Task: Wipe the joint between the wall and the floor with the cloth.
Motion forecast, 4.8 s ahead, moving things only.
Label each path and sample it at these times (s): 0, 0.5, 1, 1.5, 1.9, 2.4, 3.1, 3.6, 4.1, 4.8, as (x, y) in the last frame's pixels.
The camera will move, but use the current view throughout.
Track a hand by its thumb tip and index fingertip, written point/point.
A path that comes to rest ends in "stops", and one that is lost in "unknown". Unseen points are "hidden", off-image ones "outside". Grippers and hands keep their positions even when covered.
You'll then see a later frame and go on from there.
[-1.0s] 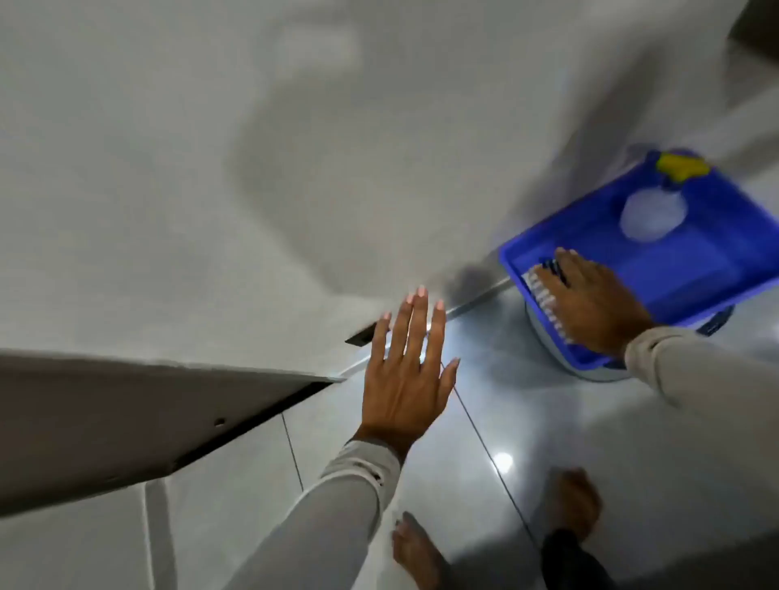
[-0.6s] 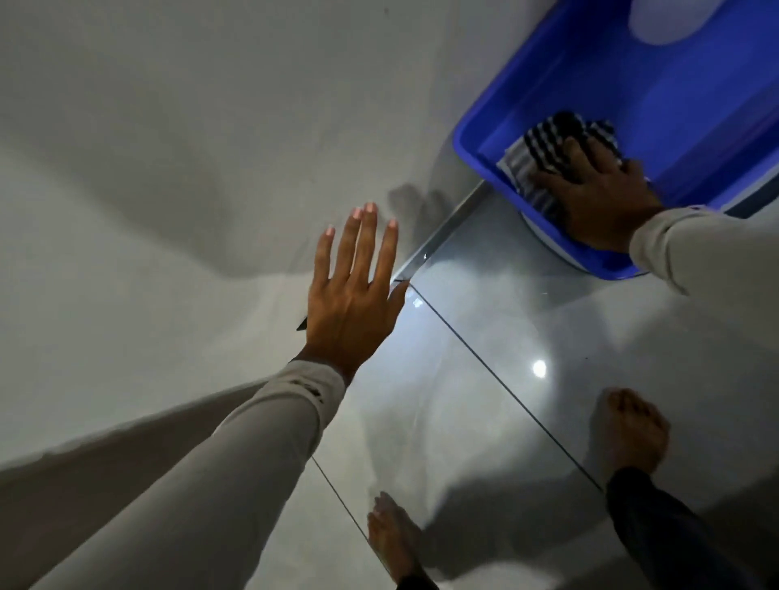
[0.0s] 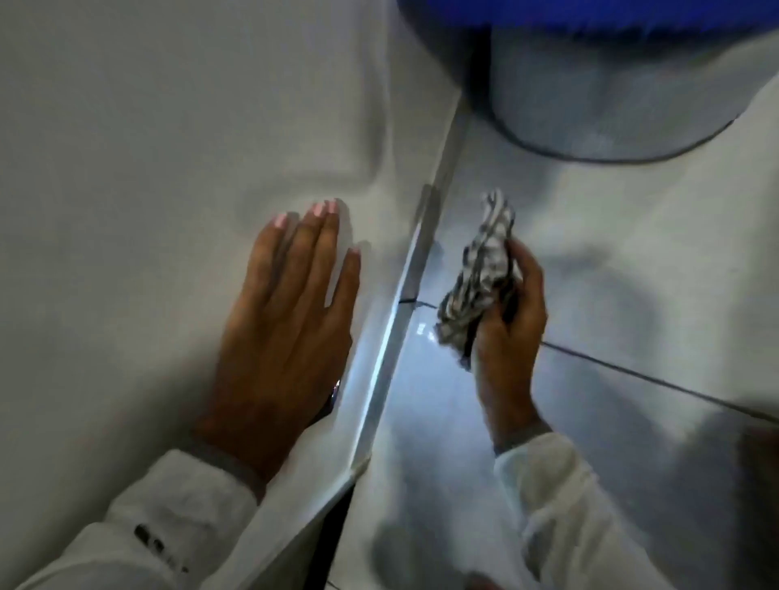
black and white striped cloth: (478, 280) (421, 282) (416, 276) (422, 281) (442, 193) (450, 177) (397, 360) (396, 352) (400, 342) (371, 446)
left hand: (330, 300)/(338, 238) (378, 257)/(385, 207) (386, 263)/(398, 207) (378, 261)/(393, 207) (395, 265)/(412, 207) (384, 277)/(400, 220) (383, 370)/(379, 310) (347, 360)/(347, 326) (343, 394)/(332, 328) (340, 403)/(332, 331)
right hand: (486, 301)/(499, 250) (399, 290)/(431, 265) (401, 287)/(430, 259) (408, 288)/(430, 253) (426, 201)/(456, 177) (436, 168)/(462, 148) (388, 366)/(393, 338) (369, 369)/(397, 335) (372, 358)/(407, 322) (338, 463)/(378, 411)

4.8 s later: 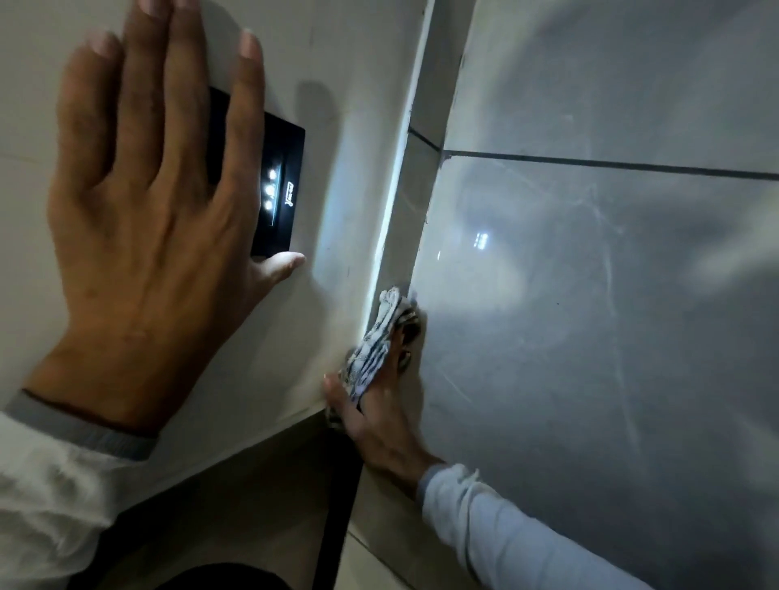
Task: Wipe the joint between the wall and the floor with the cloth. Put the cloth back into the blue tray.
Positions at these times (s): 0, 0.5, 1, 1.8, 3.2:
black and white striped cloth: (377, 347) (387, 288) (439, 57) (382, 300) hidden
left hand: (300, 243)/(231, 41) (298, 244)/(229, 22) (286, 236)/(227, 31) (278, 222)/(244, 58) unknown
right hand: (327, 361)/(389, 304) (335, 292)/(402, 245) (386, 59)/(457, 65) (356, 308)/(399, 269) unknown

